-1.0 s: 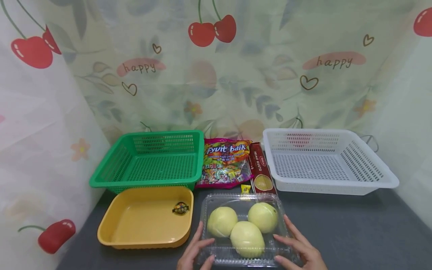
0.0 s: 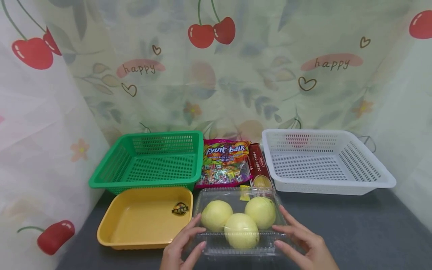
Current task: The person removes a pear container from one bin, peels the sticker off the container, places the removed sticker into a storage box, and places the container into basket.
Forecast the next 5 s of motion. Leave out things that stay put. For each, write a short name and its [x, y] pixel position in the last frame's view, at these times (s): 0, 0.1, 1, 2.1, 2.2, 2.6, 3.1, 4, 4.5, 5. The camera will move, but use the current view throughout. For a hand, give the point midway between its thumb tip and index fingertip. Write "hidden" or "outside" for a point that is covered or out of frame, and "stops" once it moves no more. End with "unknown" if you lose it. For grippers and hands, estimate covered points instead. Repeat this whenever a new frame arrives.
clear plastic container of pears: [238, 221] [238, 219] [215, 197] [179, 168] [177, 166] [168, 161] [163, 155] [159, 158] [160, 163] [161, 164]
left hand: [207, 232] [206, 230] [181, 210] [147, 171] [144, 167] [139, 158] [136, 149] [135, 145] [140, 148] [142, 149]
right hand: [271, 228] [271, 227] [250, 205] [209, 168] [206, 166] [195, 158] [190, 149] [182, 149] stops

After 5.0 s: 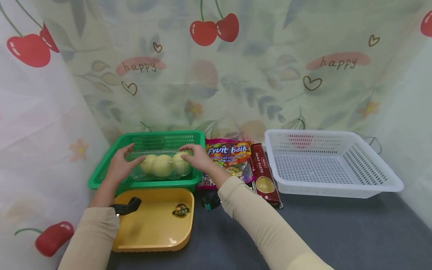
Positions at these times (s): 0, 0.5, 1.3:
left hand: [143, 149] [143, 154] [145, 162]
right hand: [181, 152] [181, 156] [178, 163]

